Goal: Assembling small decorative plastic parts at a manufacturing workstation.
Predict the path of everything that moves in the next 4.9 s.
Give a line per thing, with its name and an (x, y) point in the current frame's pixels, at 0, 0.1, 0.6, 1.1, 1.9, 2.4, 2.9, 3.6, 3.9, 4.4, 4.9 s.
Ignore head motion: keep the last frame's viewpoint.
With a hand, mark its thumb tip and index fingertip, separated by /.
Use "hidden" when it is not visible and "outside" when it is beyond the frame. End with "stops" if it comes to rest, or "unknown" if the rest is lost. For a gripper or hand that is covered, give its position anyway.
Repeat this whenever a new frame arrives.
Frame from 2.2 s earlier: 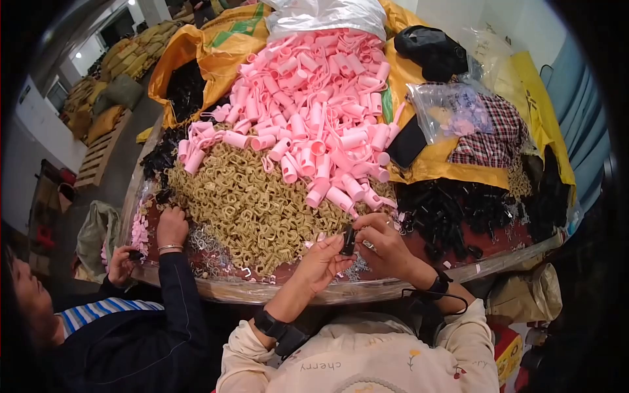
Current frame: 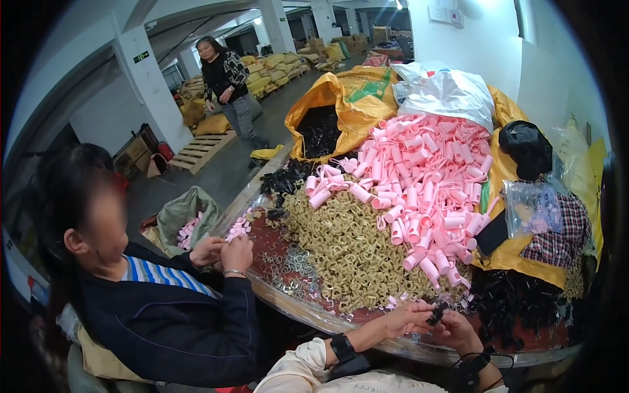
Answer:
black plastic valve core: (436, 313) (439, 318) (426, 303) (419, 304) (420, 309) (420, 316) (420, 318) (414, 310) (417, 310) (415, 312) (402, 312)
left hand: (426, 309)/(435, 306) (429, 315)/(439, 314) (417, 301)/(426, 302) (411, 305)/(421, 302) (408, 312)/(417, 310) (409, 319)/(416, 318) (410, 322)/(417, 318) (408, 317)/(413, 312) (411, 319)/(416, 313) (408, 322)/(415, 315) (379, 321)/(385, 314)
right hand: (442, 314)/(441, 319) (439, 317)/(438, 321) (435, 309)/(437, 308) (436, 307)/(434, 313) (424, 318)/(427, 315) (424, 325)/(428, 325) (422, 328)/(426, 328) (414, 324)/(420, 321) (418, 322)/(422, 320) (420, 327)/(422, 323) (378, 338)/(378, 317)

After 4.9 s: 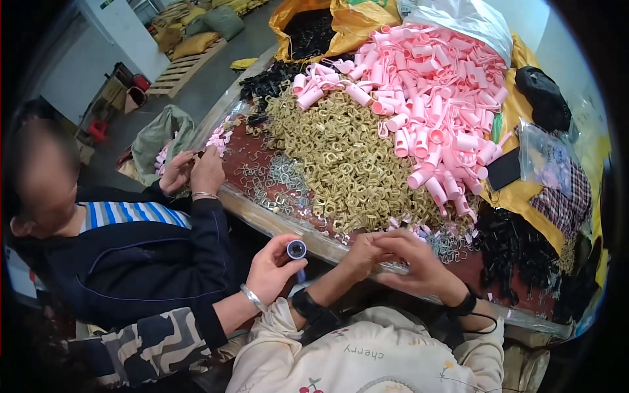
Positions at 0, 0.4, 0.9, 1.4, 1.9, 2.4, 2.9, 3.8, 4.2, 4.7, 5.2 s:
black plastic valve core: (413, 239) (399, 237) (398, 236) (406, 242) (413, 246) (409, 245) stops
purple plastic tube with strap: (296, 251) (304, 237) (298, 231) (388, 225) (463, 262) (474, 271) (463, 276) (425, 284) (419, 283) (422, 275) (418, 278)
left hand: (387, 248)/(393, 240) (313, 248)/(308, 228) (309, 244)/(305, 219) (358, 245)/(354, 220) (406, 252)/(410, 248) (401, 254)/(405, 240) (395, 257)/(401, 241) (414, 302)/(424, 283) (404, 302)/(419, 284) stops
right hand: (389, 270)/(390, 244) (312, 258)/(305, 223) (306, 249)/(295, 216) (390, 239)/(395, 200) (452, 279)/(470, 251) (458, 290)/(478, 261) (451, 297)/(466, 268) (422, 308)/(429, 280) (428, 305)/(425, 274) (436, 301)/(428, 268) (435, 299)/(424, 270)

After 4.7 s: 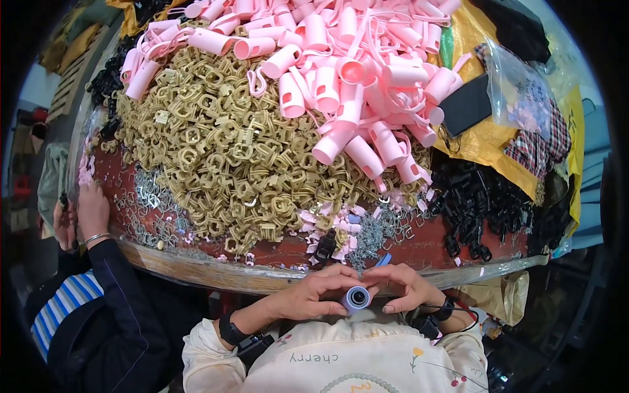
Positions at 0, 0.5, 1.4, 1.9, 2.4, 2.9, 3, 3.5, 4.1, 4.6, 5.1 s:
purple plastic tube with strap: (357, 298) (358, 302) (354, 307) (352, 308) (354, 302) (352, 292) (358, 292) (382, 290) (390, 274) (390, 280) (399, 260)
left hand: (345, 315)/(363, 287) (348, 316)/(363, 291) (346, 316)/(362, 296) (343, 316)/(360, 298) (349, 315)/(363, 290) (359, 307)/(369, 277) (364, 304)/(373, 274) (388, 300)/(388, 278) (394, 288)/(394, 269) (394, 292)/(397, 274) (403, 270)/(407, 244)
right hand: (385, 310)/(365, 272) (383, 308)/(361, 273) (382, 314)/(359, 279) (382, 313)/(357, 281) (384, 306)/(365, 272) (391, 312)/(381, 284) (393, 314)/(383, 289) (419, 309)/(402, 302) (421, 289)/(409, 287) (420, 263)/(419, 260) (442, 237)/(441, 239)

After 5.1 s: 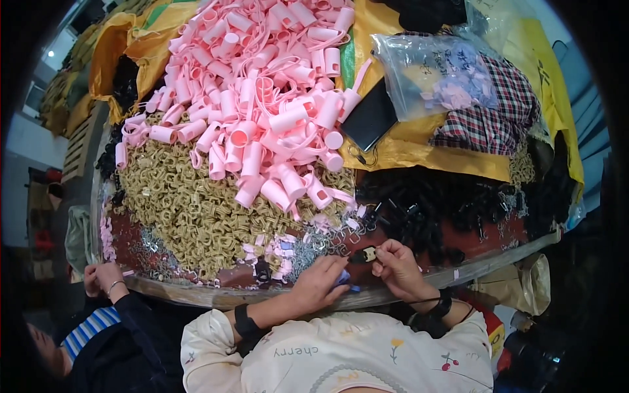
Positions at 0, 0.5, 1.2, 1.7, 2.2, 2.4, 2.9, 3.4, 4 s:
purple plastic tube with strap: (342, 278) (327, 293) (325, 284) (351, 276) (373, 282) (354, 287) (363, 291) hidden hidden
black plastic valve core: (361, 256) (323, 267) (287, 272) (299, 278) (301, 285) (302, 287) (287, 294) (268, 289) (256, 300)
beige plastic ring clip: (370, 254) (329, 268) (290, 273) (301, 279) (304, 288) (304, 290) (290, 299) (273, 295) (261, 303)
left hand: (349, 286)/(347, 263) (332, 280)/(335, 266) (287, 277)/(298, 270) (295, 283)/(305, 272) (299, 291)/(308, 277) (300, 295)/(309, 280) (286, 304)/(294, 291) (268, 303)/(274, 285) (254, 311)/(259, 292)
right hand: (381, 251)/(382, 253) (355, 289)/(347, 281) (346, 281)/(334, 266) (372, 247)/(369, 244) (400, 248)/(406, 238) (368, 263)/(366, 255) (368, 259)/(366, 252) (363, 250)/(357, 240) (360, 244)/(356, 237)

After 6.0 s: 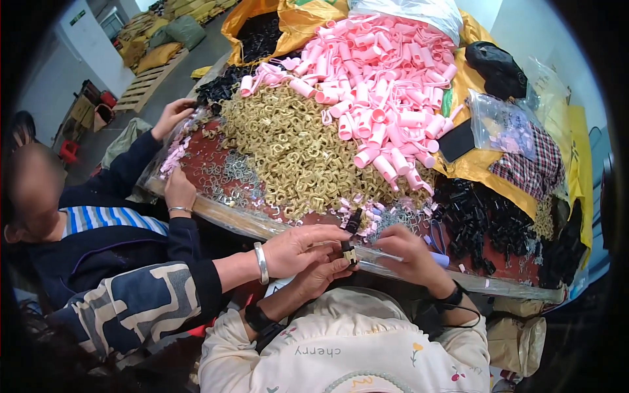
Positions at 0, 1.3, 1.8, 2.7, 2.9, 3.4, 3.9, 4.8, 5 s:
black plastic valve core: (349, 253) (351, 255) (350, 250) (354, 252) (357, 255) (364, 252) (324, 241) (329, 220) (330, 222)
beige plastic ring clip: (350, 256) (374, 253) (383, 251) (493, 267) (512, 271) hidden hidden hidden hidden
left hand: (344, 260)/(350, 248) (342, 256)/(352, 254) (357, 279)/(368, 265) (346, 256)/(354, 251) (349, 256)/(358, 254) (355, 253)/(363, 253) (317, 244)/(327, 242) (321, 224)/(331, 219) (323, 226)/(333, 220)
right hand: (381, 262)/(380, 248) (386, 242)/(380, 245) (391, 243)/(385, 245) (497, 267)/(496, 270) (514, 272)/(514, 274) (468, 258)/(469, 255) (358, 231)/(359, 223) (346, 219)/(345, 219) (350, 217)/(349, 215)

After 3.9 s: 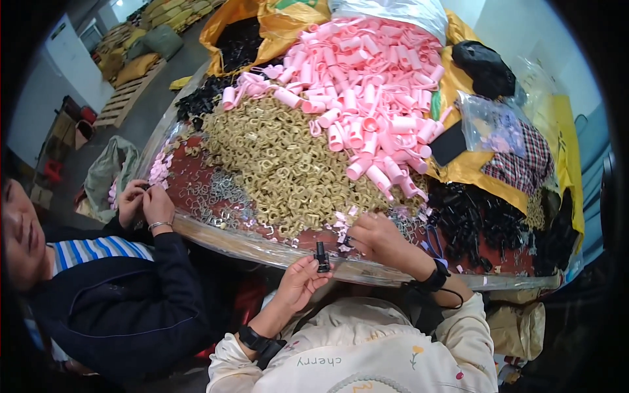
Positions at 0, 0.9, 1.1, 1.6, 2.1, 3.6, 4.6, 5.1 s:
black plastic valve core: (321, 257) (324, 237) (326, 239) (329, 240) (336, 246) hidden (336, 249) (344, 249)
beige plastic ring clip: hidden (338, 234) (341, 238) (346, 239) (336, 253) hidden (336, 255) (345, 255)
left hand: (314, 262)/(324, 259) (317, 242)/(326, 235) (319, 244)/(328, 236) (322, 246)/(332, 239) (329, 253)/(339, 249) unknown
right hand: (355, 245)/(356, 237) (342, 235)/(341, 234) (346, 233)/(345, 231) (350, 241)/(351, 235) (341, 244)/(343, 236) (378, 224)/(377, 212) (372, 230)/(375, 226) (376, 226)/(375, 218)

